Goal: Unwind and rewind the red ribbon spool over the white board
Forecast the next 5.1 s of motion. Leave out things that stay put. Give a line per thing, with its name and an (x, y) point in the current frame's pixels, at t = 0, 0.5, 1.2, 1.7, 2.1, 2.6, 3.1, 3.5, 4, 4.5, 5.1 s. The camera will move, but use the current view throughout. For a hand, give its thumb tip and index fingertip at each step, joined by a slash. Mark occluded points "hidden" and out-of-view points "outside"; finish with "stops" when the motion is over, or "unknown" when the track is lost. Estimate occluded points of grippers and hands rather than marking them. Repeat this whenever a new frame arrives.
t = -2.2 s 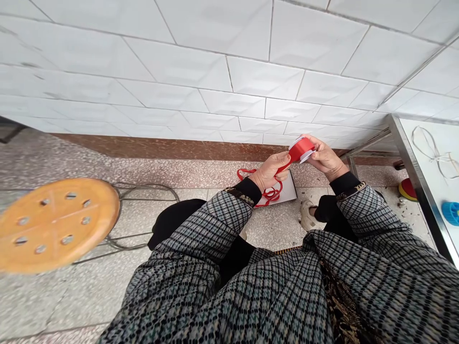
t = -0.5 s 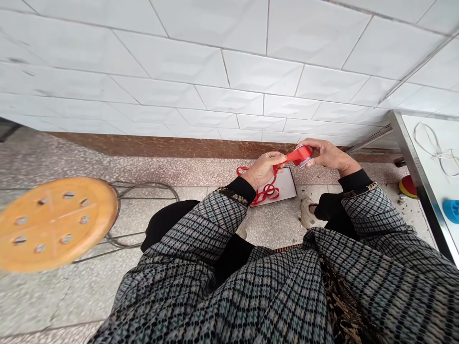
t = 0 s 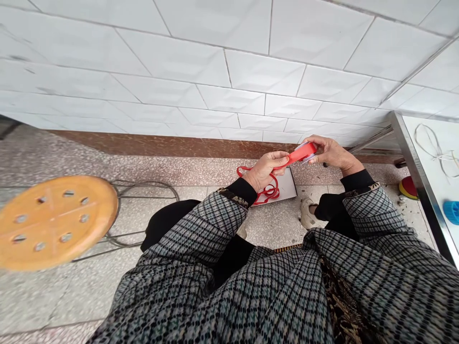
red ribbon spool: (306, 152) (307, 152) (303, 152) (304, 150) (303, 148) (300, 148) (281, 138) (276, 143) (279, 150) (295, 154) (298, 156)
left hand: (294, 159)/(289, 157) (299, 165)/(288, 169) (297, 157)/(288, 165) (296, 157)/(288, 165) (292, 147)/(290, 167) (294, 149)/(286, 161) (268, 126)/(271, 154) (256, 128)/(271, 150) (275, 138)/(271, 159) (289, 156)/(276, 164) (290, 163)/(281, 168)
right hand: (306, 165)/(301, 146) (306, 165)/(300, 150) (307, 163)/(300, 144) (310, 158)/(302, 139) (314, 154)/(301, 136) (311, 154)/(293, 134) (291, 141)/(269, 131) (282, 154)/(266, 138) (280, 161)/(272, 143) (295, 166)/(289, 151) (298, 167)/(293, 152)

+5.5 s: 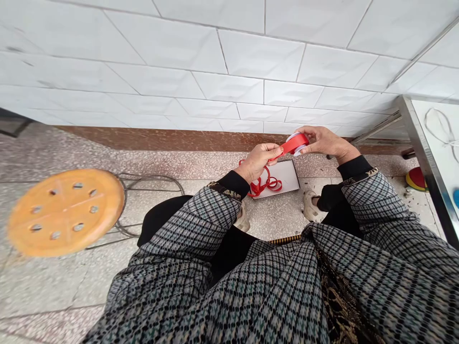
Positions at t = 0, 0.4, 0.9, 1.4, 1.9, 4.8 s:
red ribbon spool: (297, 144) (294, 143) (290, 143) (284, 143) (285, 146) (329, 119)
left hand: (289, 148)/(275, 157) (288, 145)/(282, 156) (286, 141)/(279, 153) (277, 136)/(270, 157) (284, 142)/(273, 157) (269, 155)/(283, 143)
right hand: (298, 155)/(292, 139) (295, 151)/(290, 137) (294, 150)/(286, 134) (289, 149)/(280, 134) (281, 159)/(274, 138) (330, 128)/(323, 108)

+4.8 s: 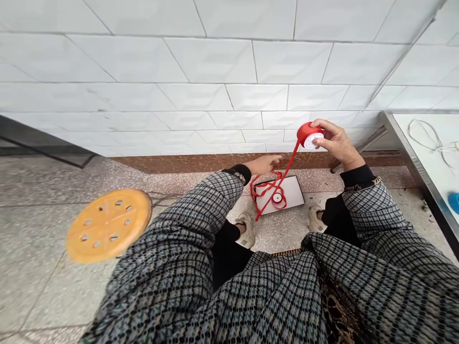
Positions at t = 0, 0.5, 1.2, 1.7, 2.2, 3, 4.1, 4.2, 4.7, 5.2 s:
red ribbon spool: (311, 136) (315, 130) (298, 146) (300, 150) (297, 155) (300, 155) (299, 147) (298, 147) (299, 146) (296, 143)
right hand: (310, 143)/(306, 128) (315, 135)/(312, 120) (298, 155)/(291, 143) (299, 159)/(291, 149) (296, 163)/(289, 153) (299, 165)/(296, 153) (299, 152)/(296, 141) (300, 151)/(296, 140) (303, 150)/(297, 138) (301, 145)/(296, 137)

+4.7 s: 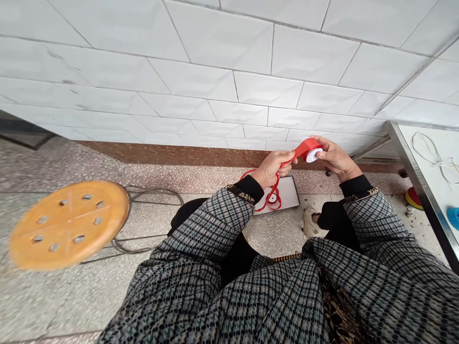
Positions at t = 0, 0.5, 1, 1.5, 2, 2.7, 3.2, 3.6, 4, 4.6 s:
red ribbon spool: (311, 150) (307, 146) (303, 143) (300, 151) (304, 158) (304, 156) (303, 152) (302, 151) (298, 150) (294, 148)
left hand: (298, 150)/(294, 164) (301, 149)/(294, 159) (297, 145)/(289, 152) (297, 149)/(290, 154) (293, 161)/(287, 161) (293, 154)/(280, 163) (292, 153)/(288, 166) (293, 151)/(290, 165) (291, 150)/(289, 165) (291, 144)/(287, 150)
right hand: (316, 155)/(308, 141) (314, 149)/(306, 140) (310, 144)/(306, 145) (302, 153)/(296, 150) (301, 168)/(299, 153) (304, 162)/(299, 151) (307, 156)/(300, 148) (308, 156)/(300, 146) (306, 152)/(295, 147) (297, 144)/(290, 145)

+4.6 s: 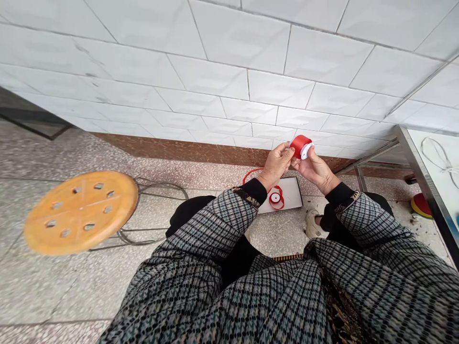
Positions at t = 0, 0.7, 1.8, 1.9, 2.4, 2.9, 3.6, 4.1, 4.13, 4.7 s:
red ribbon spool: (302, 147) (303, 162) (301, 161) (302, 160) (301, 156) (302, 154) (299, 165) (301, 164) (301, 164) (303, 160)
left hand: (300, 142)/(295, 149) (297, 159)/(295, 159) (294, 157)/(283, 162) (294, 156)/(282, 162) (294, 150)/(284, 160) (296, 155)/(292, 149) (298, 166)/(292, 168) (291, 161)/(282, 166) (291, 161)/(281, 165) (296, 156)/(282, 163)
right hand: (306, 142)/(298, 144) (302, 171)/(300, 159) (300, 171)/(298, 158) (301, 169)/(298, 156) (302, 163)/(295, 151) (304, 161)/(298, 147) (297, 178)/(291, 163) (298, 176)/(299, 164) (298, 176)/(299, 164) (301, 167)/(300, 155)

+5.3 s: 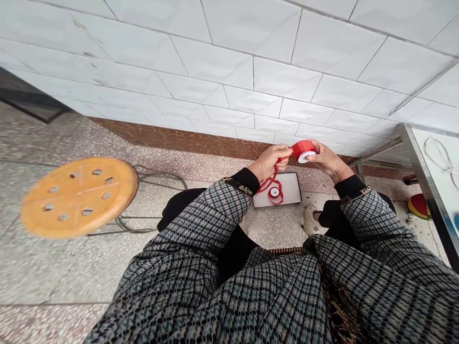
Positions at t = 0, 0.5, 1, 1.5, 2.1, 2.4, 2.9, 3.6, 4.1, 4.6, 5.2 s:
red ribbon spool: (305, 152) (306, 150) (305, 151) (303, 156) (305, 156) (307, 155) (309, 154) (307, 152) (307, 150) (308, 147) (299, 162)
left hand: (298, 150)/(282, 156) (301, 152)/(286, 157) (301, 150)/(295, 151) (296, 158)/(292, 155) (297, 159)/(277, 157) (299, 156)/(291, 156) (300, 155)/(289, 164) (302, 157)/(293, 162) (300, 151)/(292, 165) (305, 150)/(299, 144) (299, 163)/(291, 162)
right hand: (304, 159)/(302, 148) (308, 157)/(303, 145) (308, 156)/(301, 146) (301, 166)/(298, 152) (304, 168)/(300, 152) (306, 166)/(302, 150) (307, 164)/(304, 149) (309, 158)/(304, 144) (312, 157)/(305, 146) (316, 151)/(301, 140) (301, 174)/(294, 156)

